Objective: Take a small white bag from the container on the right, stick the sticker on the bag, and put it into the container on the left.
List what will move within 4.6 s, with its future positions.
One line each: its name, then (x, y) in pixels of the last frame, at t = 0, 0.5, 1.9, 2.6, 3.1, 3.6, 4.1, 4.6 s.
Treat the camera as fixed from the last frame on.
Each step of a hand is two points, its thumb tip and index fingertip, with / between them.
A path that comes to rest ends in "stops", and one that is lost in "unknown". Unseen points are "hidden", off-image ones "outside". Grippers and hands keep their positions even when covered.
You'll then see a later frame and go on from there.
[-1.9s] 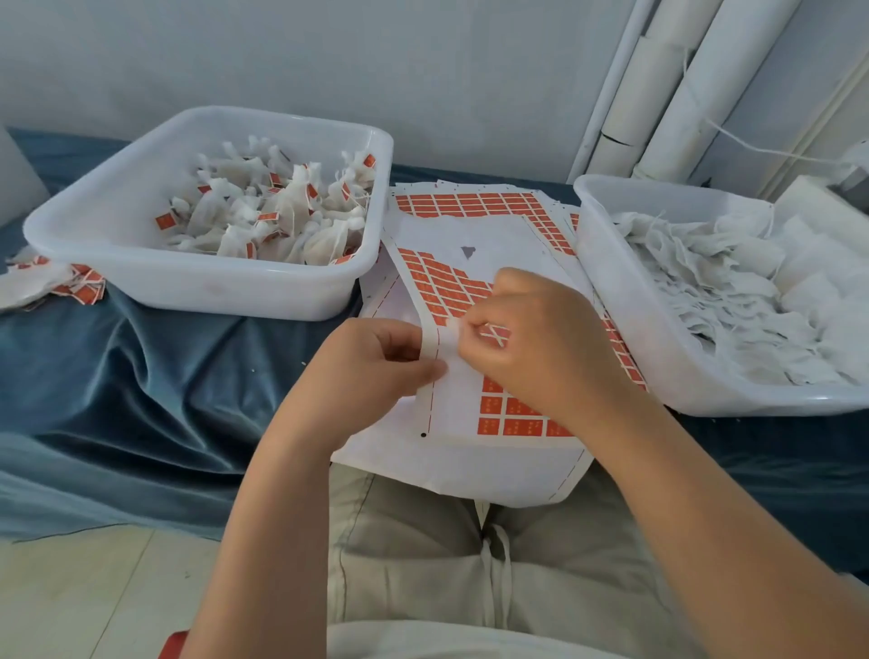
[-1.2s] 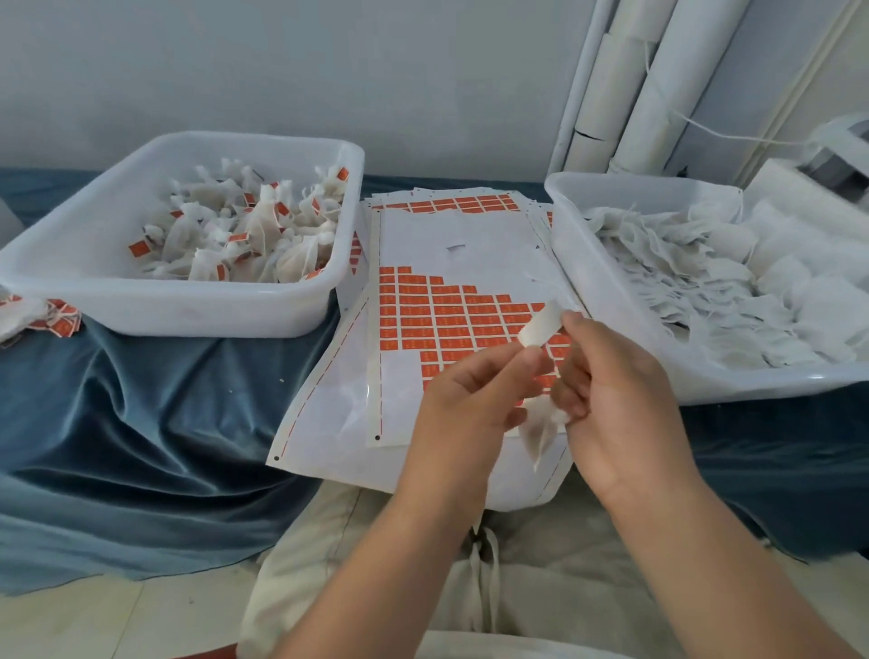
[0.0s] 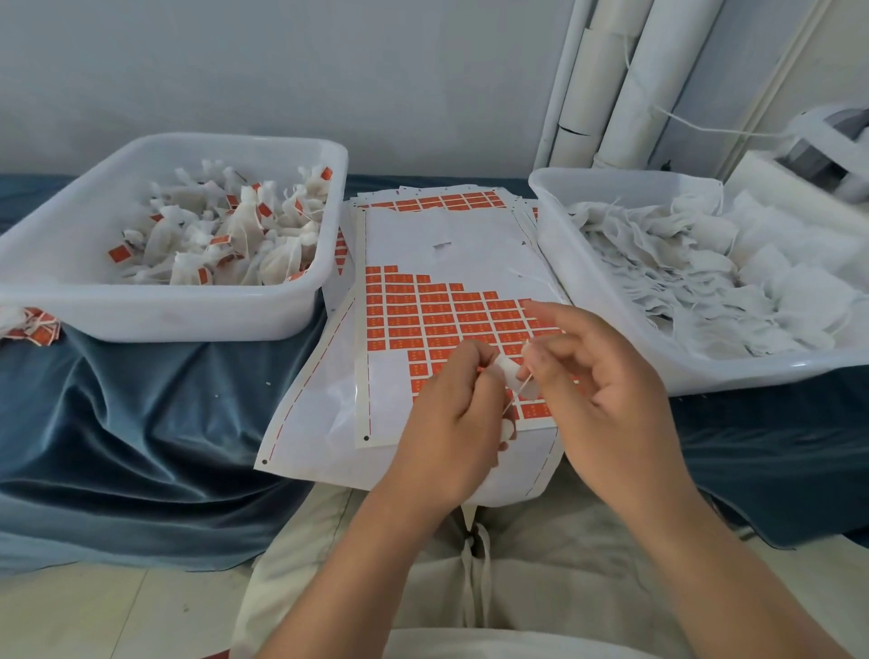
small white drawstring bag: (506, 433) (505, 433) (466, 459) hidden hidden (464, 452) (341, 343) (224, 240)
small orange sticker: (511, 371) (518, 384) (531, 396) (526, 382) (517, 382) (514, 369) (510, 357) hidden
left hand: (492, 365)/(512, 382) (497, 371)/(514, 385) (528, 375)/(532, 379) (516, 357)/(523, 379) (505, 352)/(504, 387) (510, 357)/(517, 364) (494, 345)/(506, 358) (246, 153)/(252, 178)
right hand: (531, 345)/(527, 303) (539, 345)/(536, 304) (543, 341)/(537, 311) (540, 339)/(534, 317) (517, 347)/(521, 336) (519, 361)/(503, 398) (532, 360)/(522, 402) (532, 355)/(521, 407)

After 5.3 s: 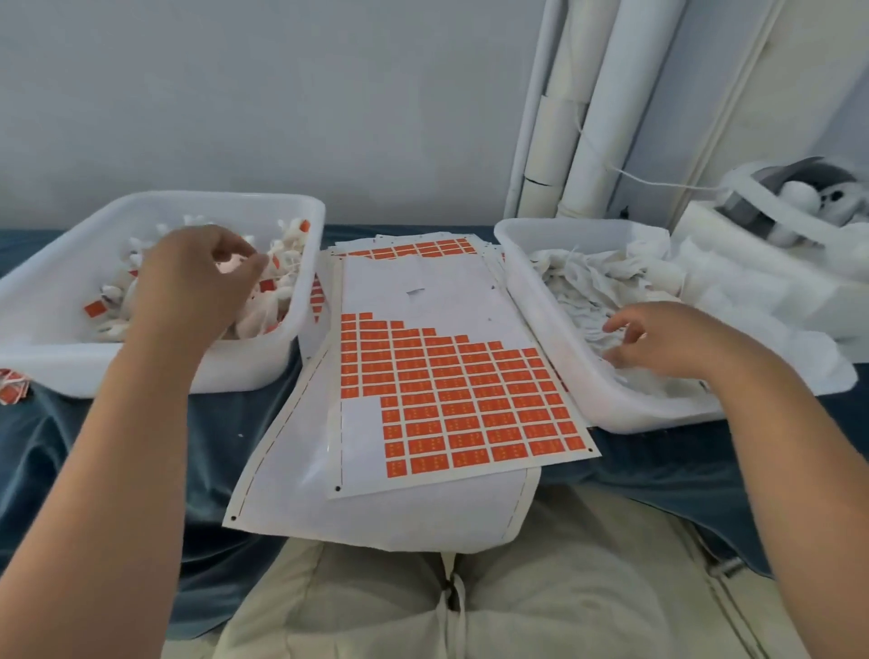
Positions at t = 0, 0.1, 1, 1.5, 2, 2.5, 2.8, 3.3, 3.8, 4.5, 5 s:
small white drawstring bag: hidden hidden (617, 334) (554, 379) (471, 435) (464, 458) (478, 467) (478, 481) (480, 444) (455, 430) (468, 439)
left hand: (259, 254)/(250, 257) (259, 241)/(258, 247) (441, 388)/(441, 407) (513, 406)/(485, 345) (509, 404)/(499, 404) (473, 395)/(488, 431) (495, 432)/(488, 481) (500, 456)/(510, 480) (491, 410)/(523, 438) (458, 388)/(485, 404) (488, 455)/(492, 486)
right hand: (603, 354)/(601, 337) (604, 363)/(600, 361) (615, 305)/(609, 312) (591, 292)/(562, 300) (528, 371)/(533, 424) (542, 359)/(541, 415) (554, 362)/(542, 405) (553, 372)/(534, 390) (494, 401)/(478, 427) (495, 411)/(494, 400) (476, 448)/(479, 457)

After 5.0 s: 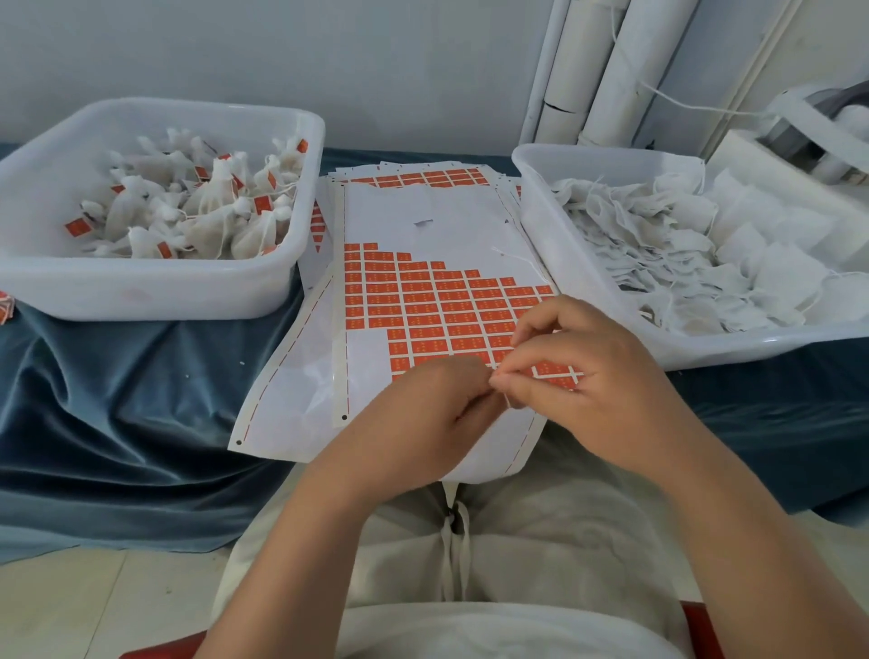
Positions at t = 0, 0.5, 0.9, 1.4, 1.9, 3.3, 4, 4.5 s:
small white drawstring bag: (486, 368) (501, 378) (485, 399) (474, 418) (469, 414) (474, 382) (476, 380) (501, 406)
left hand: (504, 387)/(507, 417) (514, 377)/(537, 401) (501, 354)/(531, 396) (498, 359)/(503, 404) (493, 353)/(492, 395) (471, 313)/(491, 339) (488, 333)/(495, 346) (519, 354)/(517, 366)
right hand: (492, 378)/(496, 387) (519, 351)/(508, 355) (526, 351)/(518, 372) (521, 373)/(515, 397) (517, 361)/(510, 372) (541, 322)/(538, 327) (559, 314)/(559, 318) (572, 300)/(581, 309)

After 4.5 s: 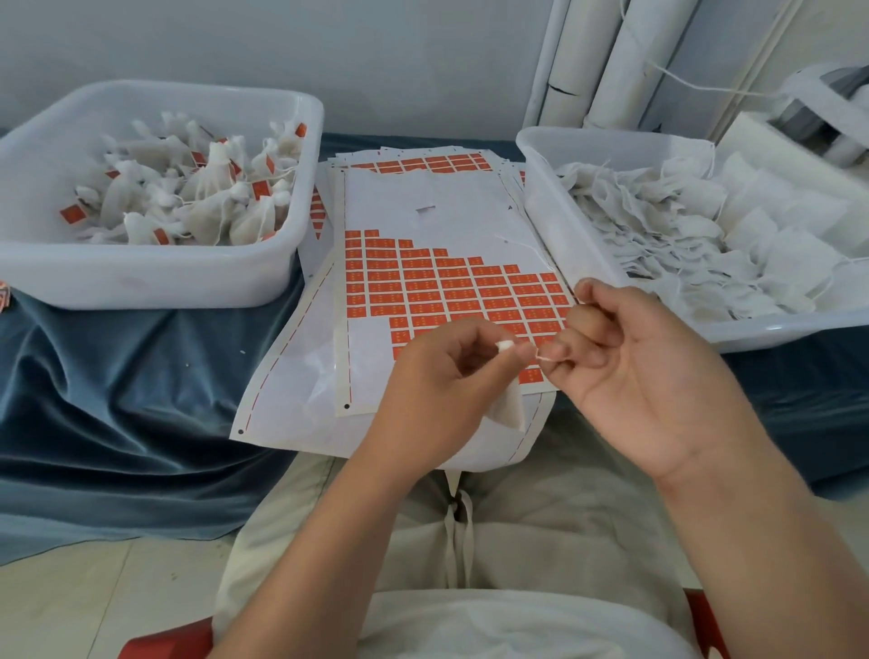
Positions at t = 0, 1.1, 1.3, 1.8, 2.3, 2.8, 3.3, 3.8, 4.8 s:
small white drawstring bag: (506, 394) hidden hidden hidden hidden (490, 394) (517, 430) (483, 421) hidden
small orange sticker: hidden (373, 310) (373, 310) (374, 308) (413, 271) (472, 269) (469, 328) (482, 331) (510, 337)
left hand: (525, 341)/(523, 354) (382, 335)/(360, 298) (381, 327)/(371, 310) (373, 322)/(321, 237) (362, 318)/(312, 250) (471, 289)/(482, 293) (451, 331)/(453, 346) (480, 334)/(508, 349) (496, 322)/(507, 346)
right hand: (579, 286)/(588, 295) (413, 214)/(419, 224) (369, 317)/(369, 287) (360, 313)/(364, 306) (420, 253)/(415, 271) (492, 267)/(516, 308) (526, 334)/(487, 294) (513, 331)/(482, 288) (557, 292)/(534, 276)

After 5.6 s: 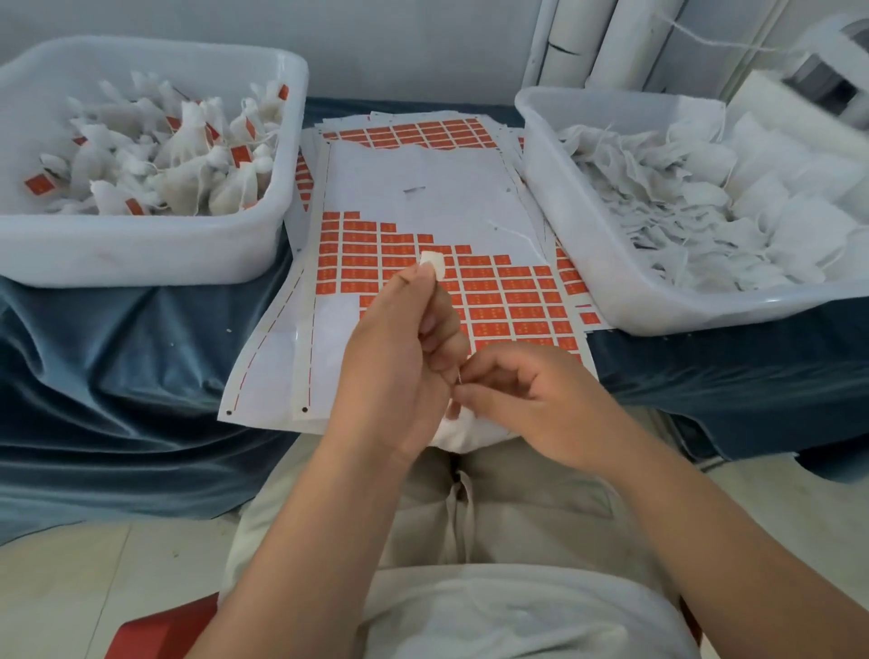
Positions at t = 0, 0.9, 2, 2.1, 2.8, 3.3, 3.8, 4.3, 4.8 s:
small white drawstring bag: (458, 427) (506, 395) (493, 391) (483, 383) (462, 409) (461, 399) (461, 401) (458, 392) (190, 148)
small orange sticker: (432, 265) (513, 305) (522, 303) (519, 303) (527, 331) (500, 316) (505, 304) (501, 294) hidden
left hand: (428, 269)/(419, 311) (503, 289)/(512, 309) (511, 287)/(539, 303) (497, 289)/(531, 310) (524, 302)/(527, 347) (490, 287)/(512, 301) (486, 289)/(506, 292) (489, 280)/(502, 289) (150, 46)/(183, 53)
right hand: (457, 393)/(452, 394) (529, 283)/(519, 292) (532, 280)/(525, 302) (532, 279)/(528, 301) (530, 293)/(508, 302) (511, 298)/(494, 314) (512, 301)/(509, 331) (511, 295)/(503, 323) (518, 310)/(527, 358)

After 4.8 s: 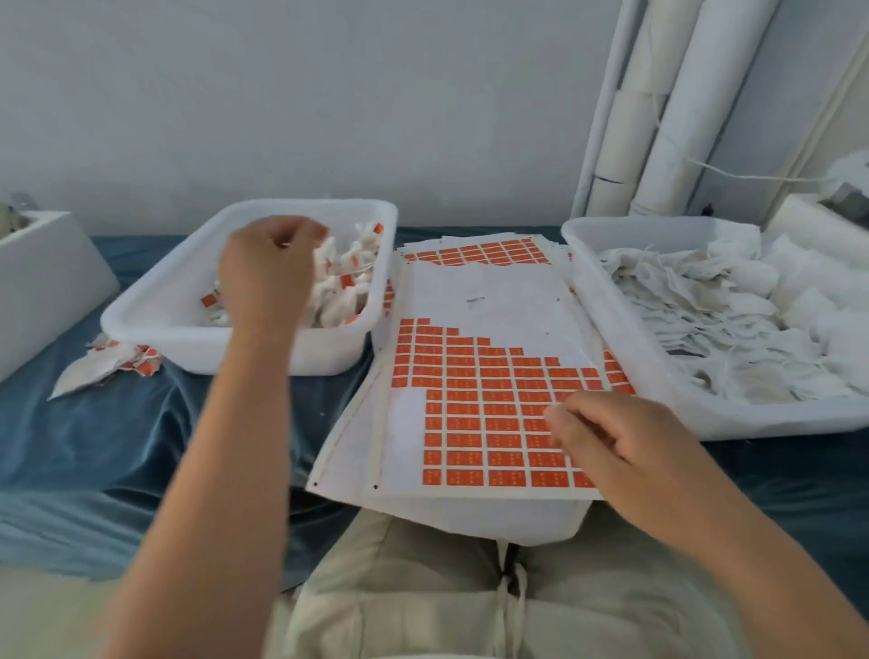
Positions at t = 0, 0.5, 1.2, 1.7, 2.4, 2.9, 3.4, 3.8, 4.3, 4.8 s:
small white drawstring bag: (320, 288) (300, 293) (272, 300) stops
small white drawstring bag: hidden hidden (708, 293) (571, 386) (577, 438) (559, 451) (569, 482) (572, 470) (587, 455) (581, 459)
left hand: (306, 228)/(324, 229) (343, 243)/(342, 235) (537, 384)/(543, 376) (594, 420)/(556, 338) (543, 394)/(569, 388) (515, 365)/(549, 385) (458, 344)/(474, 393) (478, 360)/(473, 326) (497, 365)/(497, 322) (533, 404)/(542, 385)
right hand: (554, 414)/(566, 455) (709, 321)/(733, 352) (765, 242)/(750, 276) (593, 347)/(564, 356) (539, 395)/(513, 386) (557, 384)/(524, 388) (541, 415)/(534, 460) (549, 411)/(538, 443) (564, 396)/(533, 413) (559, 400)/(536, 418)

